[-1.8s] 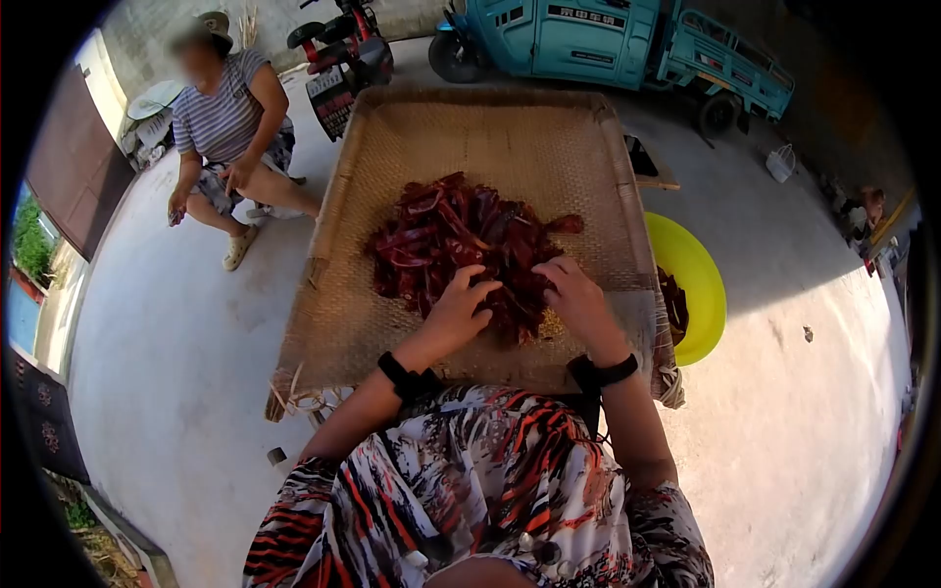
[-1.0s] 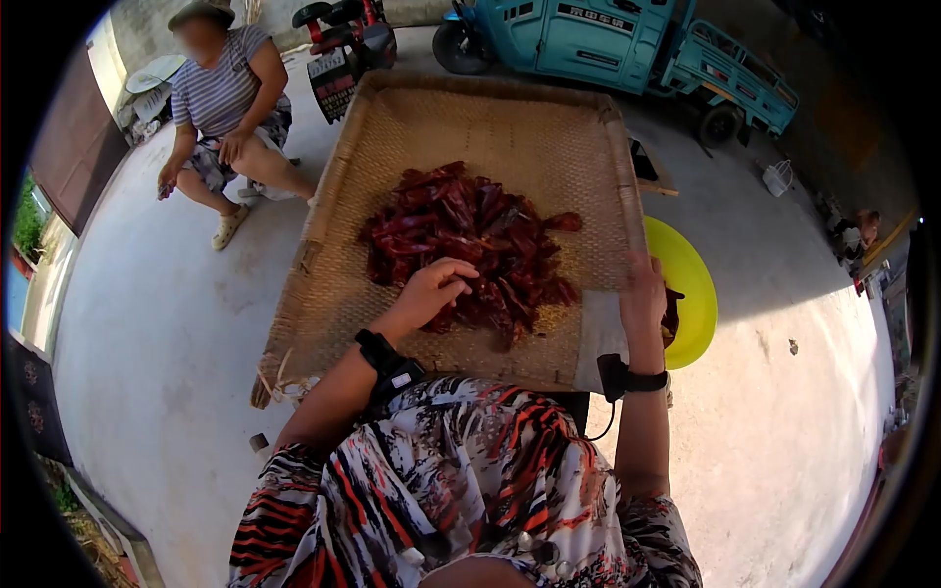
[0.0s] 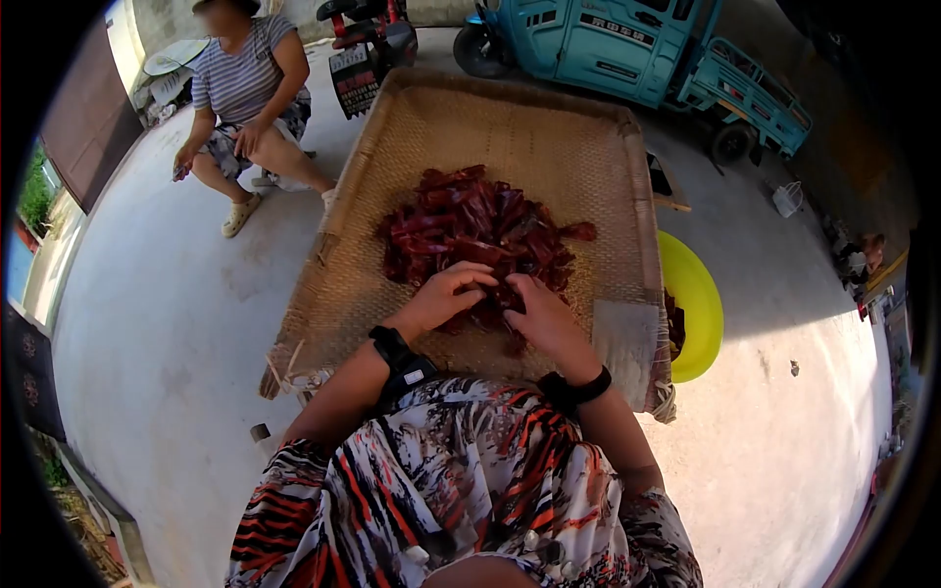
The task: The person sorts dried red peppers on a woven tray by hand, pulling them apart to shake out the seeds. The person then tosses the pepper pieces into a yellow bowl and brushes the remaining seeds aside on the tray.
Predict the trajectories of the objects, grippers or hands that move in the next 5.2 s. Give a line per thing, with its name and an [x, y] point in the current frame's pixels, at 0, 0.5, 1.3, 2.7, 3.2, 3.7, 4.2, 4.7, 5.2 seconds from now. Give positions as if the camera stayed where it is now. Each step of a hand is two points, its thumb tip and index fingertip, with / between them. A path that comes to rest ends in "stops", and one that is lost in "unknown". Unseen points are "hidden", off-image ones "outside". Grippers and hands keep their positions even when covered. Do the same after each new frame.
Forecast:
dried red pepper: [507, 294] [630, 271] hidden hidden hidden hidden hidden hidden hidden
dried red pepper piece: hidden hidden hidden [536, 339] [666, 297] hidden hidden hidden hidden
dried red pepper piece: hidden hidden hidden hidden [505, 369] [513, 359] [541, 355] [663, 274] hidden
right hand: [509, 311]/[512, 281] [633, 265]/[647, 238] [546, 318]/[545, 301] [527, 351]/[535, 338] [655, 296]/[672, 277] [514, 372]/[513, 349] [534, 370]/[533, 358] [655, 276]/[661, 256] [587, 241]/[584, 223]

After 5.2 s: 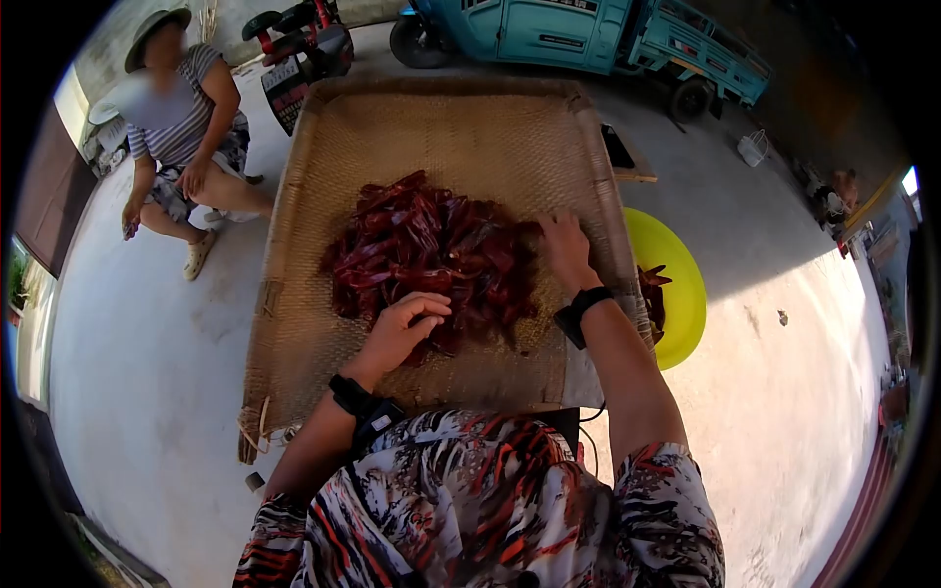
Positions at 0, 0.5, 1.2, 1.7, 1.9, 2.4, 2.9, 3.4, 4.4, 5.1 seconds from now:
dried red pepper: [534, 229] [651, 225] hidden hidden hidden hidden hidden hidden hidden hidden
dried red pepper: hidden hidden [509, 295] [574, 318] [664, 253] hidden hidden hidden hidden hidden
dried red pepper: hidden hidden hidden hidden hidden [502, 303] [566, 278] hidden hidden hidden
dried red pepper: hidden hidden hidden hidden hidden hidden hidden [485, 300] [613, 255] hidden
left hand: [436, 320]/[447, 314] [435, 320]/[448, 315] [439, 325]/[448, 316] [438, 327]/[447, 312] [439, 327]/[447, 313] [441, 328]/[448, 293] [441, 325]/[444, 288] [439, 322]/[440, 278] [439, 324]/[443, 285] [440, 326]/[448, 303]
right hand: [546, 235]/[541, 216] [660, 240]/[664, 226] [501, 306]/[505, 286] [582, 315]/[587, 304] [634, 285]/[650, 276] [502, 307]/[505, 294] [569, 291]/[576, 274] [493, 303]/[492, 285] [608, 276]/[623, 259] [515, 313]/[513, 300]

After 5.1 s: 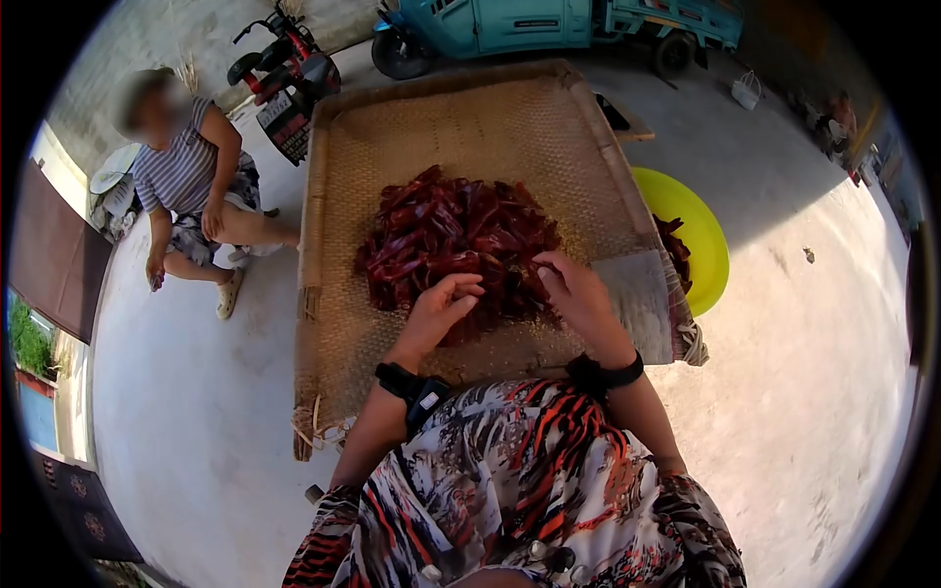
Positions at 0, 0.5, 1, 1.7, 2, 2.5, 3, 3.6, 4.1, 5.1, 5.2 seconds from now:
dried red pepper: [538, 279] [679, 214] hidden hidden hidden hidden hidden hidden hidden hidden hidden
dried red pepper: hidden hidden hidden [543, 311] [543, 311] [538, 304] [633, 232] hidden hidden hidden hidden
dried red pepper: hidden hidden hidden hidden hidden hidden hidden [528, 277] [671, 223] hidden hidden
dried red pepper: hidden hidden hidden hidden hidden hidden hidden hidden hidden [657, 205] [665, 223]
left hand: [475, 299]/[479, 278] [473, 298]/[479, 279] [473, 298]/[479, 281] [474, 299]/[475, 273] [473, 297]/[477, 277] [474, 299]/[479, 279] [473, 299]/[478, 279] [468, 294]/[439, 243] [462, 289]/[445, 261] [471, 299]/[473, 274] [472, 297]/[475, 270]
right hand: [543, 274]/[540, 262] [659, 225]/[679, 216] [546, 304]/[551, 283] [611, 261]/[620, 241] [558, 284]/[559, 271] [540, 314]/[541, 300] [629, 241]/[636, 226] [529, 288]/[530, 271] [672, 235]/[696, 216] [655, 226]/[646, 220] [613, 237]/[601, 230]

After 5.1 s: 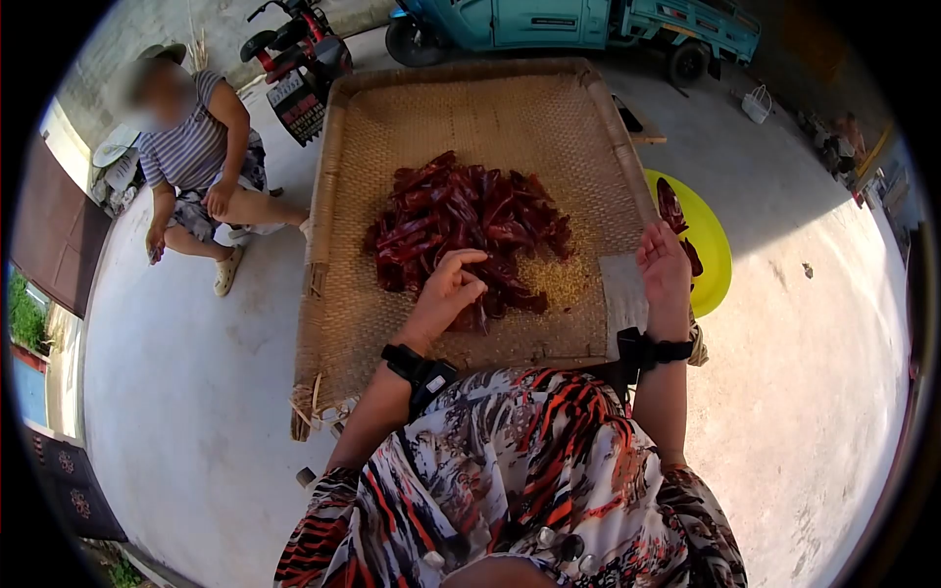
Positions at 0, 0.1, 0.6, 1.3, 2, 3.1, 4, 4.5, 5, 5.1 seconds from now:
dried red pepper: [669, 204] [675, 223] hidden hidden hidden hidden hidden hidden hidden hidden
dried red pepper: hidden hidden hidden hidden hidden [490, 275] [489, 279] [671, 204] hidden hidden
left hand: [483, 283]/[486, 259] [484, 282]/[489, 254] [487, 284]/[492, 260] [445, 266]/[433, 252] [455, 269]/[463, 251] [477, 287]/[476, 263] [482, 291]/[482, 266] [476, 289]/[464, 273] [495, 302]/[489, 268] [495, 303]/[489, 264]
right hand: [666, 225]/[656, 219] [624, 232]/[613, 225] [505, 287]/[509, 261] [607, 242]/[597, 236] [554, 252]/[548, 247] [516, 281]/[506, 273] [490, 290]/[487, 272] [683, 231]/[672, 223] [503, 290]/[497, 281] [500, 292]/[497, 288]

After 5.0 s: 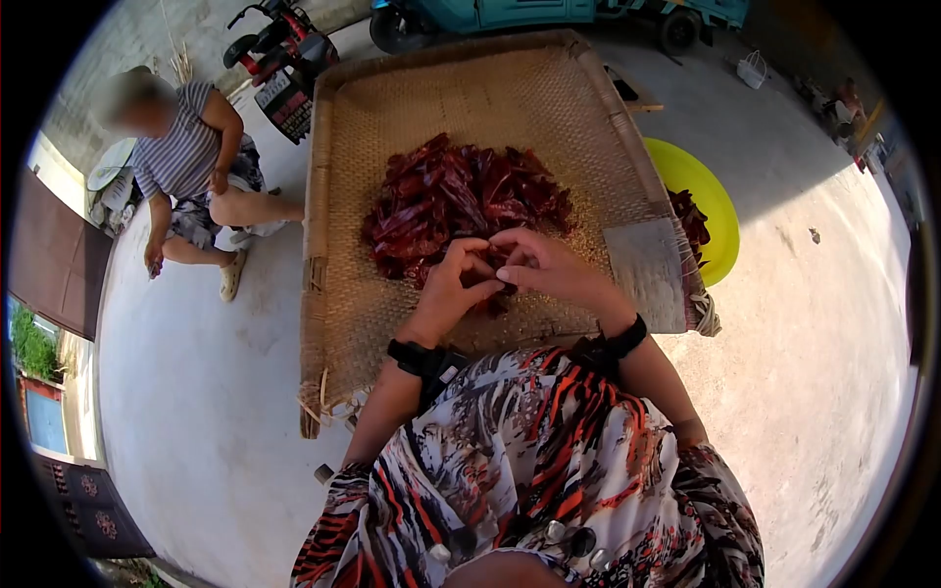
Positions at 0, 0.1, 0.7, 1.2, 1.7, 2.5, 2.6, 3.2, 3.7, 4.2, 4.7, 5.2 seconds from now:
dried red pepper: [487, 265] [485, 268] [692, 204] hidden hidden hidden hidden hidden hidden hidden hidden hidden
dried red pepper: hidden hidden hidden [517, 253] [667, 186] hidden hidden hidden hidden hidden hidden hidden
dried red pepper: hidden hidden hidden hidden [479, 251] [650, 187] [683, 195] hidden hidden hidden hidden hidden
dried red pepper: hidden hidden hidden hidden hidden hidden hidden hidden hidden [510, 271] [506, 262] [611, 192]
left hand: [498, 282]/[489, 247] [498, 283]/[488, 243] [500, 295]/[501, 272] [457, 245]/[458, 237] [455, 242]/[453, 227] [497, 295]/[498, 271] [495, 297]/[499, 274] [488, 275]/[487, 253] [501, 291]/[502, 262] [499, 284]/[493, 273] [476, 266]/[474, 248] [469, 270]/[473, 243]
right hand: [505, 269]/[498, 260] [502, 271]/[499, 267] [654, 207]/[641, 203] [530, 269]/[529, 244] [639, 199]/[627, 191] [654, 194]/[642, 191] [657, 199]/[645, 197] [549, 273]/[553, 262] [545, 264]/[548, 250] [556, 248]/[554, 239] [532, 274]/[532, 261] [616, 203]/[614, 201]

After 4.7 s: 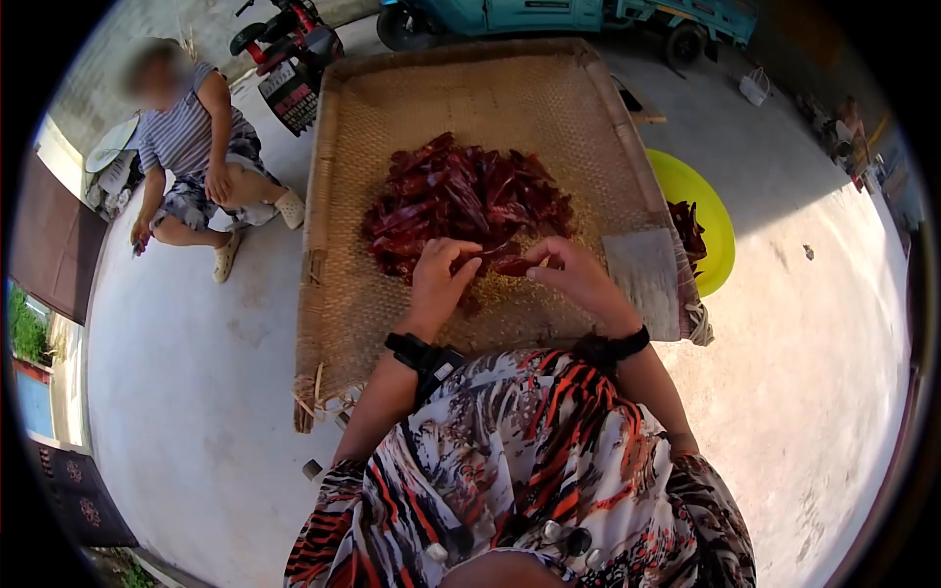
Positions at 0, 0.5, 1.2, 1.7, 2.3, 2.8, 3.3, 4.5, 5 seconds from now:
dried red pepper: [507, 263] [613, 199] hidden hidden hidden hidden hidden hidden hidden
dried red pepper: hidden [475, 260] [484, 269] [651, 181] [624, 228] [624, 228] [624, 228] [705, 192] hidden
dried red pepper: hidden hidden hidden hidden [505, 255] [512, 267] [677, 180] hidden hidden
left hand: [478, 265]/[476, 248] [469, 269]/[475, 242] [494, 276]/[488, 259] [447, 263]/[449, 243] [461, 281]/[468, 255] [503, 285]/[504, 253] [469, 328]/[472, 310] [491, 272]/[492, 245] [495, 274]/[495, 255]
right hand: [532, 275]/[533, 263] [618, 210]/[616, 208] [511, 291]/[511, 285] [626, 216]/[616, 213] [559, 260]/[553, 246] [520, 281]/[514, 264] [672, 205]/[656, 197] [701, 206]/[714, 194] [516, 277]/[513, 246]

